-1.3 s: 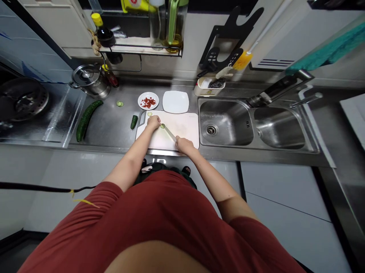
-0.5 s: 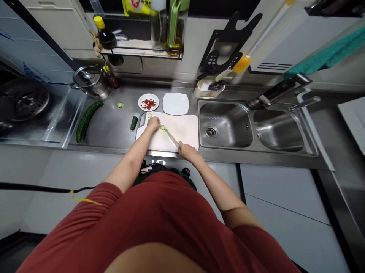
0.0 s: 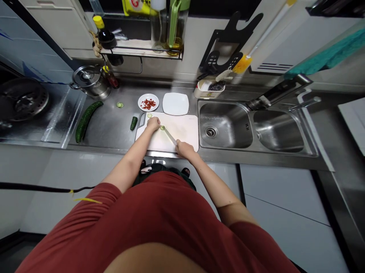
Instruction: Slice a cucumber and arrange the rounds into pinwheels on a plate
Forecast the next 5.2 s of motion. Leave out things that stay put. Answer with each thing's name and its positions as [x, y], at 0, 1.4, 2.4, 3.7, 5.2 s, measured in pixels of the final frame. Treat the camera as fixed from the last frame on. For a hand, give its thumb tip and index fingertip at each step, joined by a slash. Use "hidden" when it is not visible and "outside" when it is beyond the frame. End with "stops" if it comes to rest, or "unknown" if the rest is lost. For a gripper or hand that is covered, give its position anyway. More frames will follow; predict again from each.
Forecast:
kitchen cleaver: [173, 139] [175, 143] [182, 138] stops
cucumber slice: [163, 127] [163, 127] [164, 128] [148, 133] [148, 134]
cucumber slice: [149, 116] [149, 116] [149, 116] [149, 116] [158, 119]
left hand: [161, 126]/[160, 124] [160, 126]/[160, 124] [162, 128]/[163, 127] [146, 134]/[146, 133] [157, 119]/[156, 117]
right hand: [178, 146]/[177, 145] [180, 152]/[180, 150] [184, 145]/[185, 146] stops

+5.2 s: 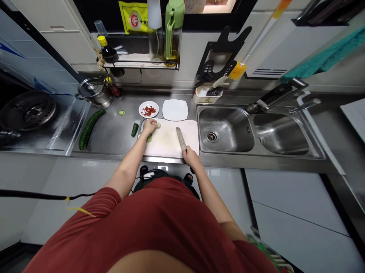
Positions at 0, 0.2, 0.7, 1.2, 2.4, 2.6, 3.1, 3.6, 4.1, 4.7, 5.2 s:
kitchen cleaver: [182, 143] [182, 142] [180, 143] [175, 146] [176, 147] [175, 147] [175, 146] [174, 145] [175, 146] [176, 147] [177, 150]
cucumber slice: [158, 125] [165, 133] stops
left hand: [157, 125]/[156, 123] [163, 132]/[165, 131] stops
right hand: [184, 150]/[185, 151] [184, 150]/[185, 151] [182, 151]/[183, 151] [177, 153]/[178, 153] [180, 156]/[180, 155] [179, 155]/[179, 153] [178, 153]/[178, 152] [179, 154]/[178, 152] [178, 153]/[178, 152] [180, 155]/[180, 154] [181, 158]/[181, 157]

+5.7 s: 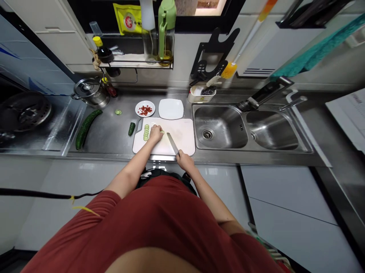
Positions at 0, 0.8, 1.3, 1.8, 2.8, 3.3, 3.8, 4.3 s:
kitchen cleaver: [174, 146] [175, 146] [176, 145] [188, 138] [186, 135] stops
cucumber slice: [162, 132] [147, 138] stops
left hand: [161, 133]/[162, 131] [148, 140]/[148, 139] [143, 141]/[144, 139] [142, 139]/[143, 137] [160, 119]/[157, 116] [162, 118]/[160, 117] [161, 116]/[160, 116] [157, 120]/[156, 121]
right hand: [178, 156]/[178, 155] [178, 155]/[179, 155] [179, 154]/[180, 155] [188, 142]/[188, 143] [189, 133]/[193, 133] [182, 118]/[183, 119] [182, 115]/[184, 114] [183, 120]/[185, 119]

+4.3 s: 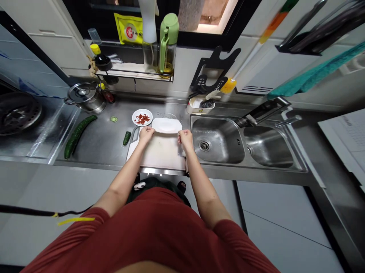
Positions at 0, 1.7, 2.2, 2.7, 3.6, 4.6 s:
white squarish plate: [167, 126] [161, 147] stops
cucumber slice: [140, 151] [140, 151] [140, 151] [143, 148] [160, 145] [161, 137]
left hand: [153, 131]/[152, 132] [141, 152]/[138, 150] [138, 153]/[138, 152] [143, 147]/[141, 145] [157, 140]/[157, 139] unknown

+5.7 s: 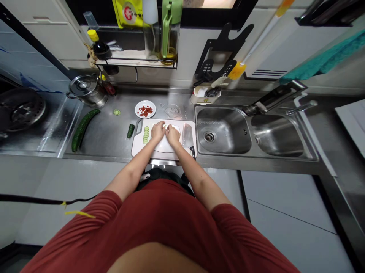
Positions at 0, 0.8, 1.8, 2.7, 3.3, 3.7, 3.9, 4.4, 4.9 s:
left hand: [163, 128]/[165, 123] [164, 128]/[166, 126] [165, 129]/[166, 127] [165, 128]/[166, 127] [161, 128]/[162, 126] [148, 135]/[148, 133] [142, 139]/[142, 136] [145, 143]/[142, 142] [147, 137]/[145, 136]
right hand: [167, 130]/[168, 128] [166, 132]/[166, 131] [166, 133]/[167, 130] [167, 132]/[167, 132] [169, 132]/[168, 130] [171, 139]/[170, 137] [172, 141]/[171, 139] stops

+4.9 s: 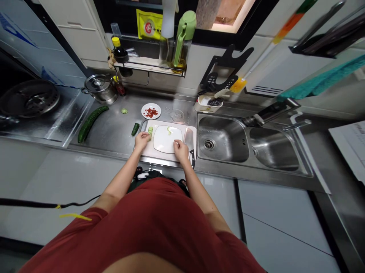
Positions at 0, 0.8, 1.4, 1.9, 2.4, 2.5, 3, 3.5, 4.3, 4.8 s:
cucumber slice: [149, 136] [167, 131] [169, 132] [169, 129] [168, 128] [168, 128] [169, 128] stops
left hand: [151, 136]/[149, 135] [166, 130]/[163, 129] [169, 129]/[169, 127] [170, 131]/[168, 122] [169, 130]/[167, 124] [169, 130]/[167, 124] [168, 131]/[168, 128] [166, 131]/[168, 130] [167, 132]/[169, 131] [167, 134]/[170, 133]
right hand: [175, 143]/[174, 141] [169, 129]/[169, 131] [172, 130]/[172, 133] [173, 130]/[172, 132] [170, 130]/[171, 131] [170, 131]/[170, 130] [173, 130]/[170, 129] stops

